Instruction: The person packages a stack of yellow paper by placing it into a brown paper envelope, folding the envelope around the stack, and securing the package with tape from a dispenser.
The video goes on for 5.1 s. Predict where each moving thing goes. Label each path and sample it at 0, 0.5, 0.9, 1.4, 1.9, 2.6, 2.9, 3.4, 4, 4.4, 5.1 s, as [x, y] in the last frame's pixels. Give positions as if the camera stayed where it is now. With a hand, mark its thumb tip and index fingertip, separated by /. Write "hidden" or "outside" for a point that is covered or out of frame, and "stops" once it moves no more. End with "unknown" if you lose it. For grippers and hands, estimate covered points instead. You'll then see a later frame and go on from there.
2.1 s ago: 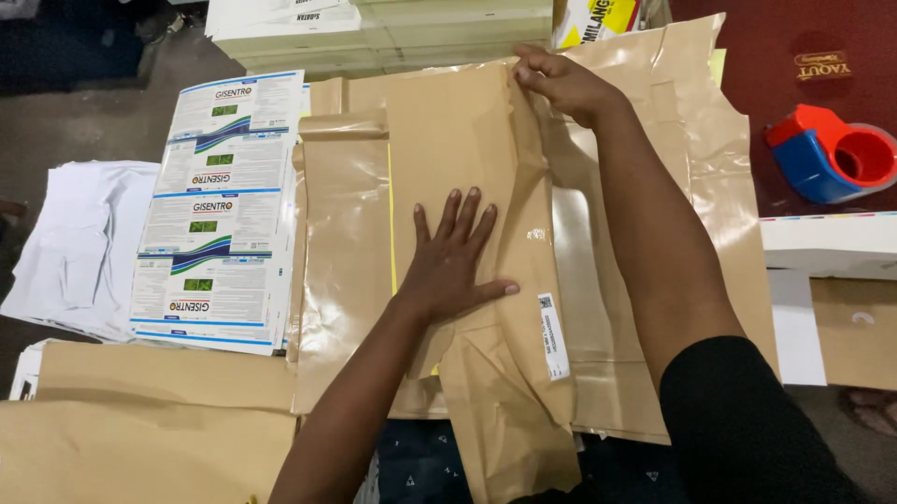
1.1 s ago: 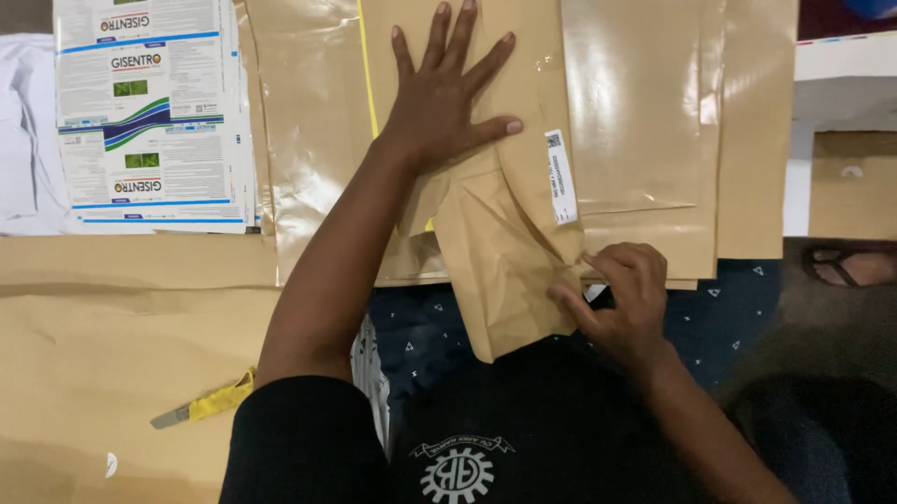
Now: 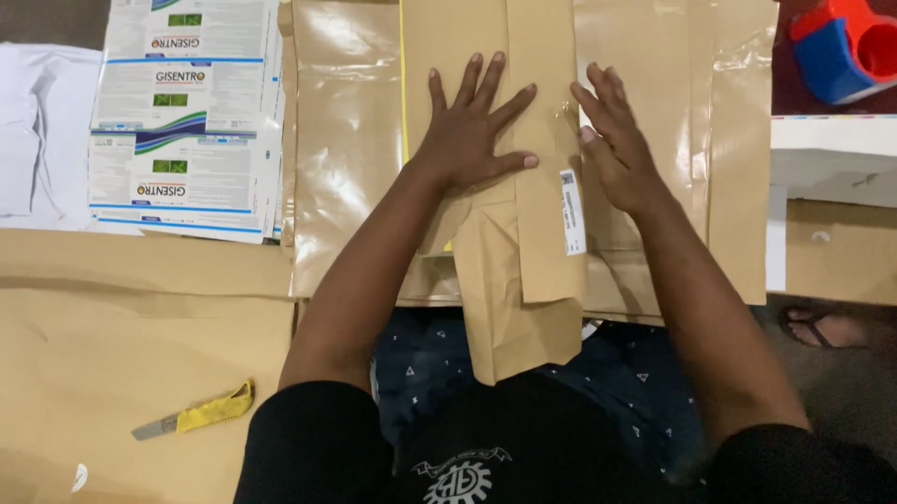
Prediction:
brown paper package around yellow paper stack: [493, 119] [493, 108] [493, 125] [495, 110] [494, 107] [504, 119] [495, 140] [486, 115] [490, 118] [497, 106] [501, 127]
left hand: [539, 166]/[533, 85] [534, 139]/[529, 74] [538, 141]/[518, 69] [327, 132]/[289, 117] [309, 154]/[300, 158] [479, 152]/[465, 144] [437, 156]/[436, 142] [440, 131]/[431, 93] [447, 131]/[404, 77] [456, 118]/[409, 66] [551, 158]/[462, 116]
right hand: [587, 135]/[576, 91] [553, 160]/[572, 95] [524, 147]/[537, 92] [497, 145]/[505, 84] [495, 144]/[505, 81] [488, 139]/[505, 83] [463, 170]/[508, 77] [519, 125]/[523, 84] [546, 123]/[565, 73] [543, 122]/[580, 66] [529, 121]/[525, 84]

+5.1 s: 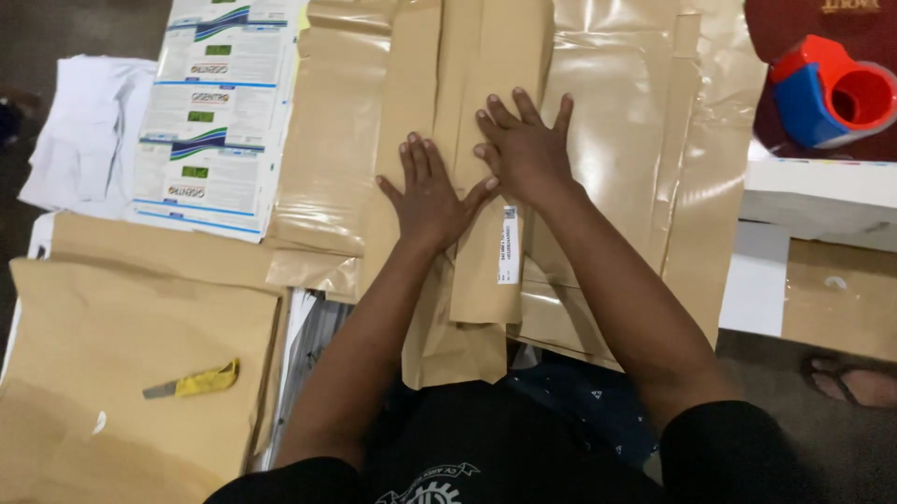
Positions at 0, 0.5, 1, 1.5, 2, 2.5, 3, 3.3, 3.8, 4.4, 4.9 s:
brown paper package around yellow paper stack: [455, 154] [458, 150] [445, 162] [413, 159] [404, 166] [421, 170] [429, 172] [435, 168] [412, 180] [408, 173] [408, 173]
red and blue tape dispenser: [830, 95] [822, 88] [646, 82] [468, 76] [450, 106] [540, 90] [552, 112] [607, 110] [593, 209] [572, 351] [498, 284]
left hand: [496, 184]/[424, 142] [493, 184]/[424, 140] [489, 189]/[428, 152] [487, 186]/[428, 150] [485, 188]/[429, 152] [489, 193]/[433, 158] [492, 199]/[454, 120] [496, 202]/[473, 121] [491, 200]/[477, 119] [479, 240]/[519, 278] [456, 207]/[459, 221]
right hand: [479, 150]/[481, 117] [806, 114]/[887, 70] unknown

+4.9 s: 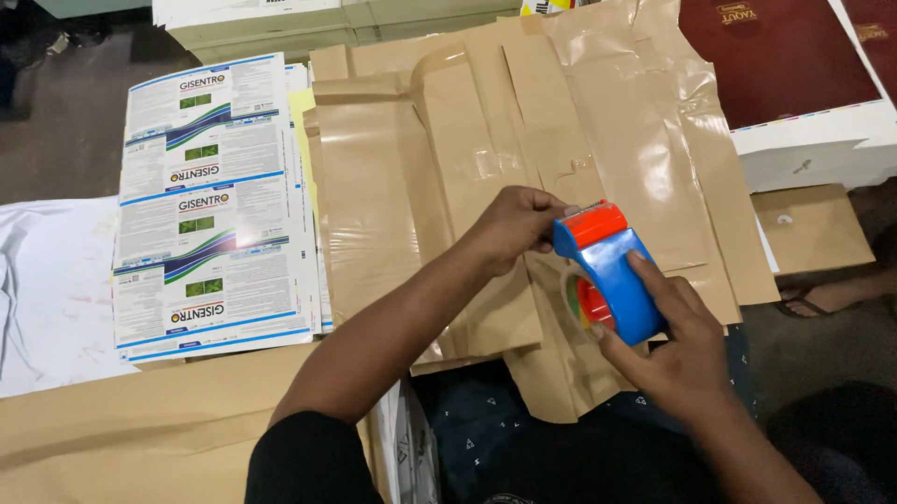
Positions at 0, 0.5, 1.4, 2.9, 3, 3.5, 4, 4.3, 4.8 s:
red and blue tape dispenser: [610, 273] [556, 176] [574, 278] [612, 345] [596, 336] [580, 328] [533, 203] [510, 175] [505, 181]
left hand: [575, 205]/[572, 220] [520, 65]/[514, 65] unknown
right hand: [604, 332]/[639, 253] [544, 200]/[569, 148] [562, 297]/[578, 257] [644, 419]/[653, 347] [621, 407]/[642, 345] [571, 383]/[581, 304] [522, 233]/[549, 175] [499, 195]/[528, 145] [495, 192]/[519, 175]

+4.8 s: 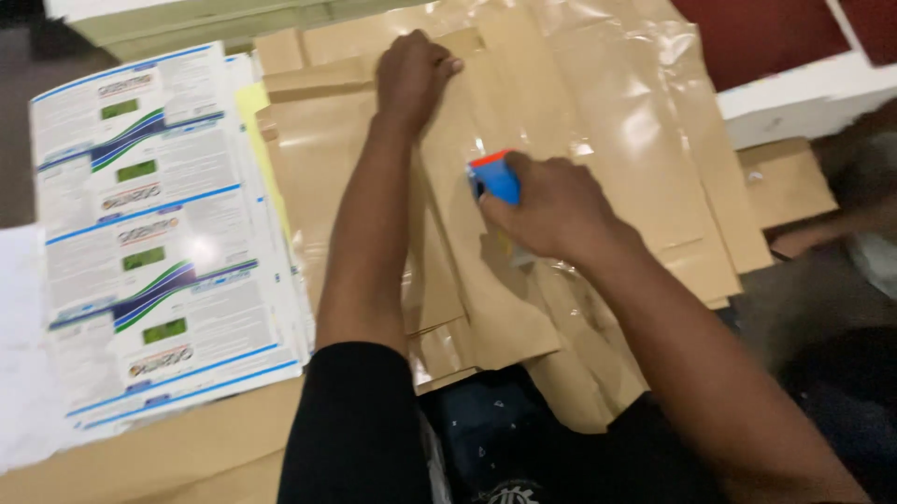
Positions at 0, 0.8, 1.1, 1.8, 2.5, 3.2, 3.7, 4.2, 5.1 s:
brown paper package around yellow paper stack: [505, 182] [512, 172] [506, 189] [494, 152] [555, 176] [490, 160] [547, 152] [563, 160] [552, 211]
red and blue tape dispenser: [498, 189] [570, 334] [580, 305] [766, 409] [807, 231] [684, 85] stops
left hand: [459, 63]/[442, 46] [540, 244]/[544, 180] [541, 255]/[551, 185] [490, 129]/[461, 77] [555, 232]/[514, 177] [496, 233]/[467, 180] [518, 258]/[492, 205] [527, 279]/[509, 209] [534, 305]/[505, 221]
right hand: [489, 203]/[510, 179] [577, 366]/[585, 321] [560, 326]/[578, 322] [830, 440]/[759, 383] [872, 249]/[865, 205] [684, 127]/[712, 79] [568, 282]/[553, 222] [565, 297]/[552, 230] [547, 302]/[528, 235]

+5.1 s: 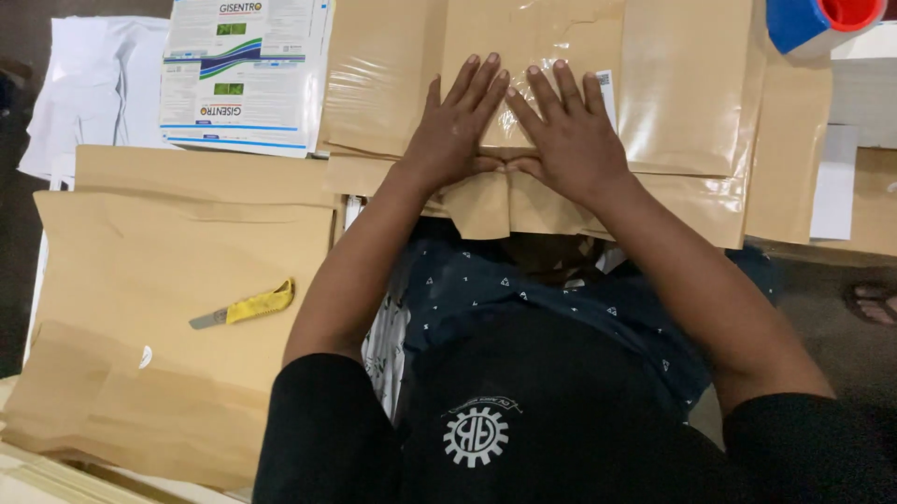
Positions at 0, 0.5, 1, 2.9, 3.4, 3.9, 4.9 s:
brown paper package around yellow paper stack: [533, 63] [524, 83] [525, 87] hidden hidden [530, 23] [531, 26]
left hand: [502, 174]/[498, 74] [457, 211]/[453, 221] [464, 222]/[459, 233] unknown
right hand: [508, 168]/[511, 91] [474, 209]/[469, 177] [496, 209]/[480, 182] unknown

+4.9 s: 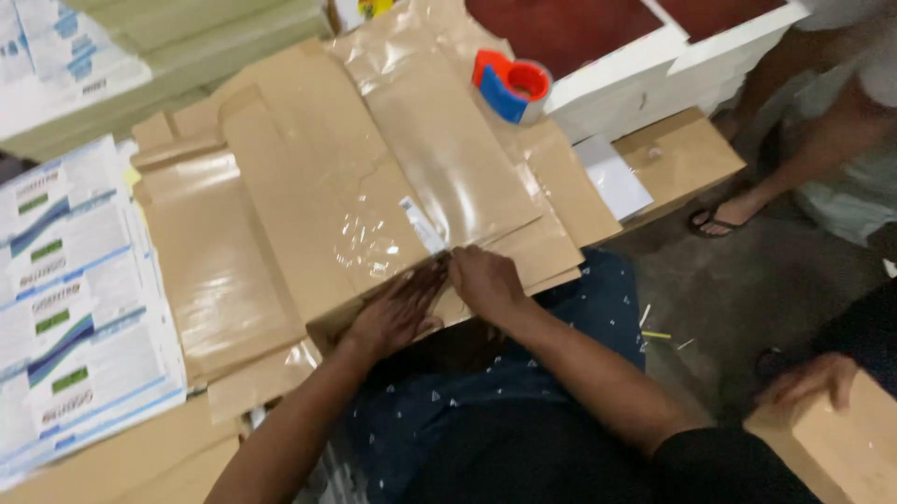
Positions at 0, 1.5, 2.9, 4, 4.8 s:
brown paper package around yellow paper stack: [334, 196] [343, 225] [347, 241] [356, 246] [358, 245]
left hand: [440, 324]/[445, 276] [427, 256]/[404, 202] [403, 293]/[385, 225] [323, 341]/[288, 360] [324, 328]/[321, 337]
right hand: [453, 268]/[463, 265] [457, 253]/[448, 226] [421, 317]/[391, 307] [387, 352]/[354, 344] [364, 329]/[345, 323]

